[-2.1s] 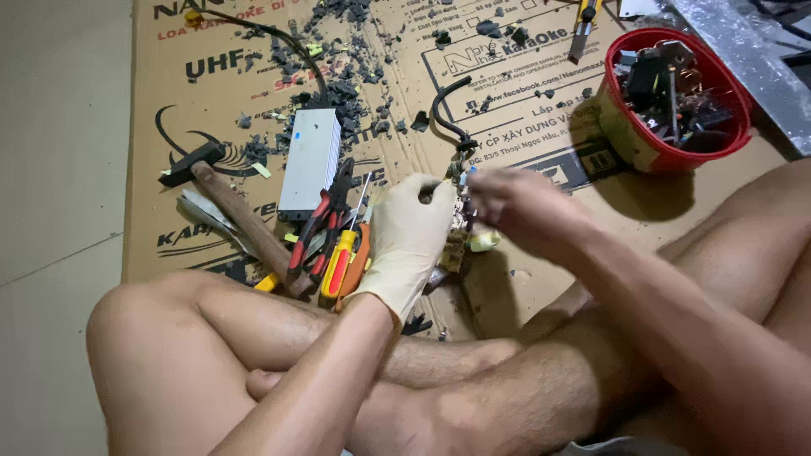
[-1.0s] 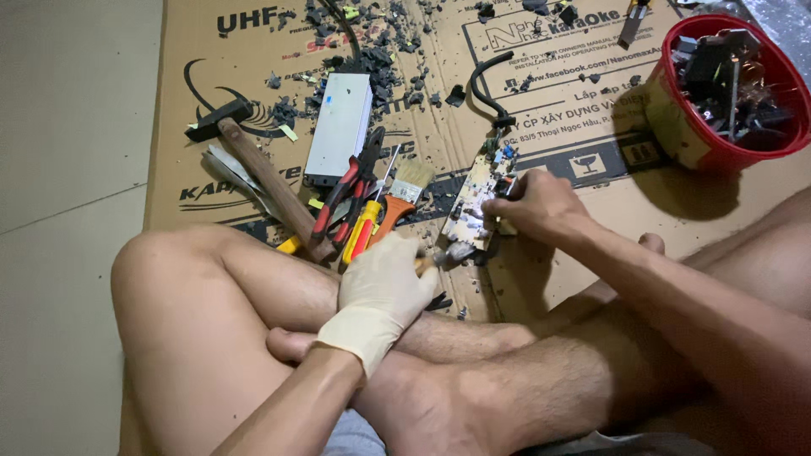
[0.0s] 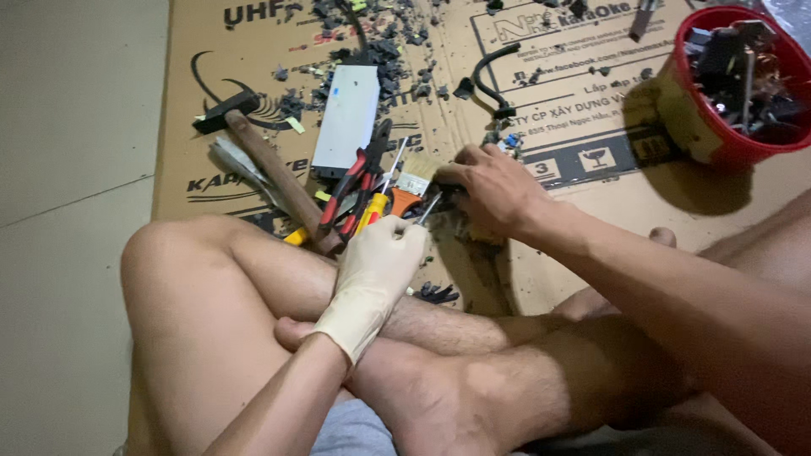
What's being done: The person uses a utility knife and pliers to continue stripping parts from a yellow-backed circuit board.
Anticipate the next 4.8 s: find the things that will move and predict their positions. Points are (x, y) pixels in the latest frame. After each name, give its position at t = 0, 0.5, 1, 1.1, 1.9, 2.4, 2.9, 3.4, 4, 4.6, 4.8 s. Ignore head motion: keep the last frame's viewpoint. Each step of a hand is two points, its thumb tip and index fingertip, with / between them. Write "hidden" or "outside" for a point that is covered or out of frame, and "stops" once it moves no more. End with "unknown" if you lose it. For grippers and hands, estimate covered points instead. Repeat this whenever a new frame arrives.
wooden-handled screwdriver: (413, 229) (414, 219) (424, 198) (423, 198) (451, 251) (456, 245) (454, 242) (460, 238) (469, 246) (471, 250) (470, 256)
left hand: (416, 227)/(418, 231) (417, 215)/(426, 222) (406, 189)/(411, 201) (404, 188)/(407, 202) (465, 246)/(466, 251) (457, 255)/(457, 255) (461, 251)/(459, 257) (458, 246)/(459, 249) (472, 251)/(469, 258) (471, 259)/(467, 259) (469, 266)/(466, 264)
right hand: (459, 197)/(446, 179) (465, 165)/(457, 162) (431, 197)/(435, 181) (432, 200)/(431, 188) (497, 185)/(495, 141) (491, 193)/(500, 141) (495, 192)/(503, 143) (490, 193)/(503, 147) stops

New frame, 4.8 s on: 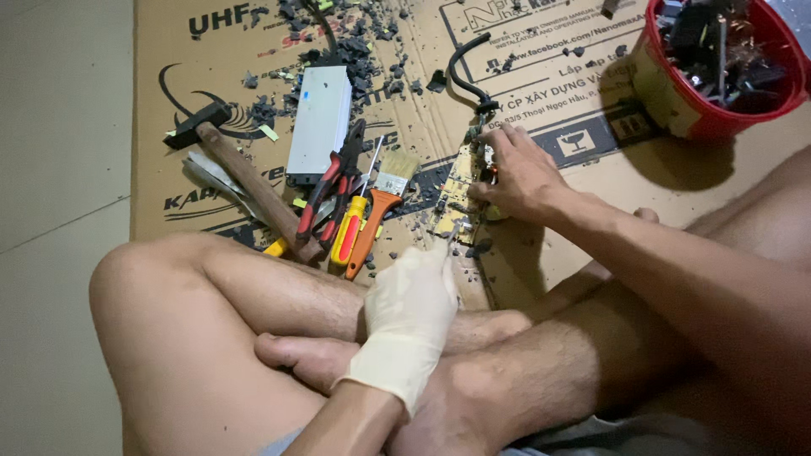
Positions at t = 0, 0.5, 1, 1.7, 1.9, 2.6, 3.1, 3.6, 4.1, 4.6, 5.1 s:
wooden-handled screwdriver: (442, 255) (441, 248) (443, 244) (443, 258) (438, 253) (435, 247) (434, 240) (434, 235) (434, 230) (432, 238) (424, 237)
left hand: (448, 263)/(447, 261) (449, 255)/(449, 254) (449, 261)/(450, 244) (440, 275)/(446, 259) (440, 267)/(441, 249) (438, 265)/(447, 255) (432, 258)/(439, 239) (435, 252)/(437, 244) (430, 249)/(431, 224) (434, 256)/(429, 237) (432, 251)/(432, 248)
right hand: (470, 188)/(481, 142) (470, 190)/(482, 142) (472, 193)/(482, 144) (473, 191)/(487, 149) (471, 191)/(486, 145) (471, 197)/(487, 149) (470, 191)/(486, 145) (474, 192)/(486, 149) (472, 194)/(485, 147) (472, 192)/(487, 147) (442, 209)/(431, 195)

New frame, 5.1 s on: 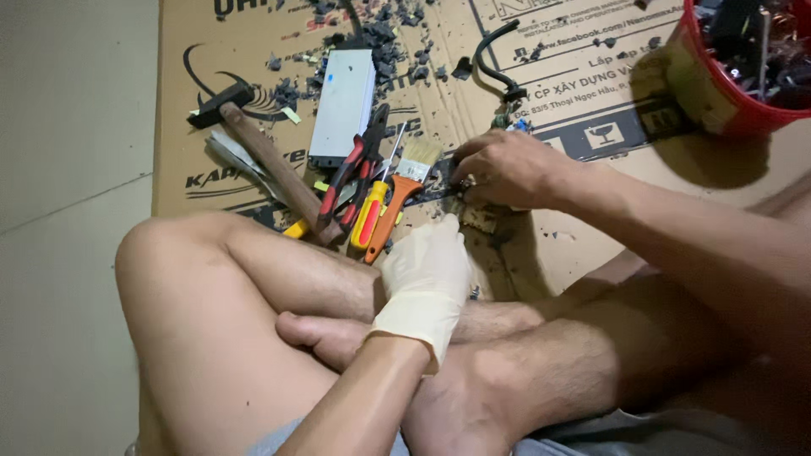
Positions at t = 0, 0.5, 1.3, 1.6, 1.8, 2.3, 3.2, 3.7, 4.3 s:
wooden-handled screwdriver: (449, 223) (441, 229) (447, 223) (450, 222) (449, 222) (451, 219) (444, 216) (455, 226) (456, 200)
left hand: (456, 237)/(455, 235) (444, 250)/(448, 240) (449, 233)/(450, 236) (455, 233)/(453, 239) (440, 243)/(448, 222) (451, 237)/(453, 228) (452, 212)/(458, 217) (464, 223)/(466, 226) (460, 216)/(461, 215)
right hand: (468, 195)/(457, 181) (451, 181)/(460, 172) (496, 185)/(488, 154) (489, 183)/(488, 154) (486, 184)/(484, 156) (486, 182)/(487, 155) (488, 180)/(488, 156) (503, 188)/(489, 157) (508, 188)/(486, 157)

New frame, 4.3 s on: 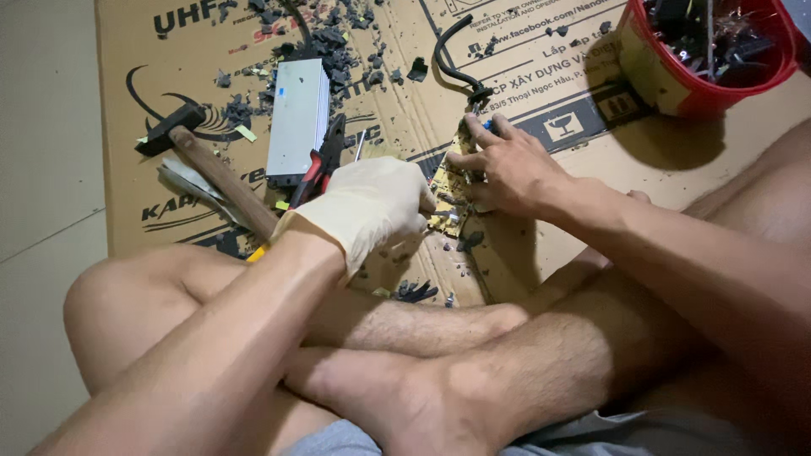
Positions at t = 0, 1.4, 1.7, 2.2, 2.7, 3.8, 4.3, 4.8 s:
wooden-handled screwdriver: (418, 213) (425, 220) (422, 222) (424, 238) (429, 254) (419, 253) (417, 260) (426, 257)
left hand: (423, 230)/(425, 227) (429, 229)/(445, 218) (417, 229)/(439, 219) (424, 249)/(440, 234) (440, 260)/(447, 240) (431, 252)/(434, 250) (423, 259)/(436, 251) (436, 260)/(442, 255)
right hand: (472, 192)/(448, 162) (473, 193)/(446, 165) (472, 189)/(441, 166) (472, 192)/(444, 165) (473, 196)/(443, 170) (455, 218)/(459, 216) (480, 167)/(479, 138) (452, 189)/(455, 150)

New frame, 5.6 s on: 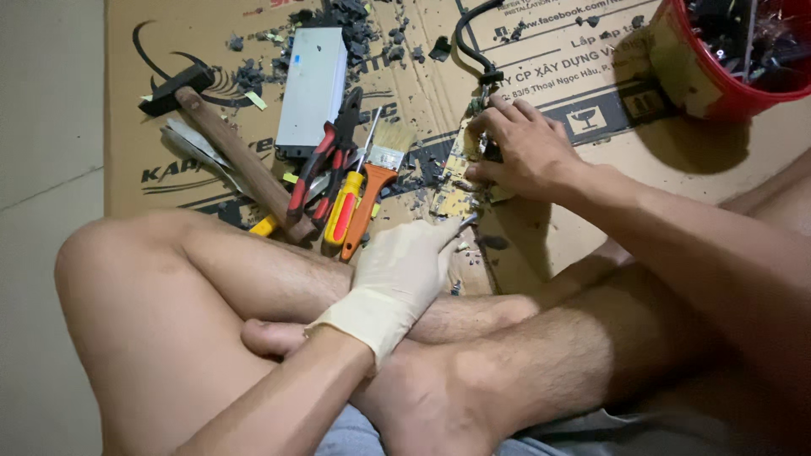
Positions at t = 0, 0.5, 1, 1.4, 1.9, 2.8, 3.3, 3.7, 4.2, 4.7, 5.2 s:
yellow circuit board with black cable: (466, 163) (469, 163) (470, 164) (467, 164) (469, 164) (468, 150) (466, 151) (484, 150) (499, 148) (485, 142) (473, 135)
wooden-handled screwdriver: (447, 236) (446, 231) (447, 232) (448, 232) (452, 238) (436, 224) (436, 226) (414, 214) (415, 231) stops
red and black pliers: (327, 149) (327, 149) (327, 149) (327, 149) (327, 149) (327, 149) (327, 149) (327, 149) (339, 145) (342, 161) (340, 100)
left hand: (452, 242)/(466, 227) (456, 241)/(461, 228) (446, 246)/(460, 231) (462, 233)/(472, 228) (463, 239)/(469, 244) (431, 229)/(436, 235) (424, 236)/(432, 238) (417, 217)/(418, 222) (346, 151)/(315, 147) (349, 179)/(346, 181) (363, 132)/(352, 137)
right hand: (465, 168)/(473, 134) (466, 165)/(476, 131) (471, 169)/(477, 135) (470, 167)/(477, 134) (466, 166)/(473, 133) (467, 206)/(485, 204) (481, 207)/(476, 195) (507, 183)/(503, 175) (515, 183)/(525, 172) (511, 162)/(531, 132) (521, 138)/(516, 126)

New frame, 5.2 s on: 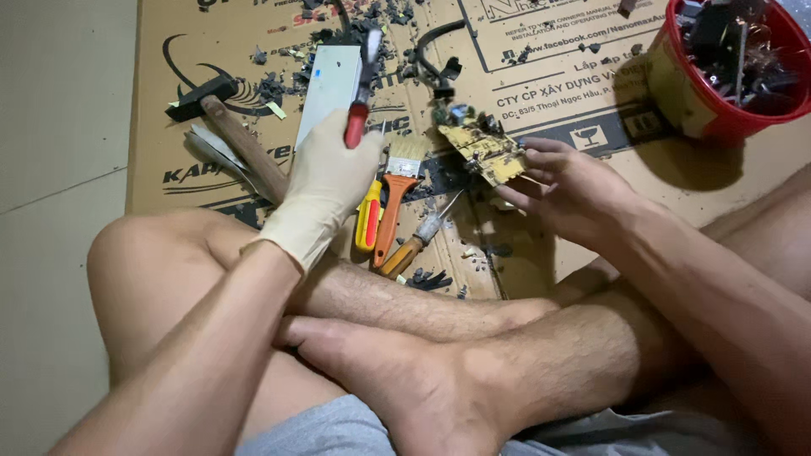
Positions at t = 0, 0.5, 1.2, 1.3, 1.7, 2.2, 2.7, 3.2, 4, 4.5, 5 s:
yellow circuit board with black cable: (482, 147) (474, 164) (475, 161) (477, 160) (481, 162) (480, 160) (479, 159) (543, 119) (499, 158) (533, 93) (549, 122)
red and black pliers: (359, 111) (435, 183) (452, 174) (455, 173) (458, 169) (458, 174) (460, 176) (450, 150) (438, 144) (442, 125) (438, 122)
left hand: (380, 140)/(369, 145) (425, 208)/(418, 188) (426, 190)/(429, 172) (428, 183)/(433, 173) (439, 179)/(435, 166) (447, 194)/(444, 168) (448, 201)/(428, 191) (450, 174)/(431, 198) (440, 187)/(430, 195) (433, 179)/(468, 169) (427, 166)/(424, 167)
right hand: (526, 150)/(522, 140) (516, 175)/(518, 165) (510, 171)/(504, 172) (511, 172)/(516, 175) (513, 176)/(508, 179) (514, 168)/(510, 174) (510, 171)/(514, 165) (591, 102)/(585, 123) (518, 119)/(524, 121) outside/(563, 49) (647, 0)/(524, 67)

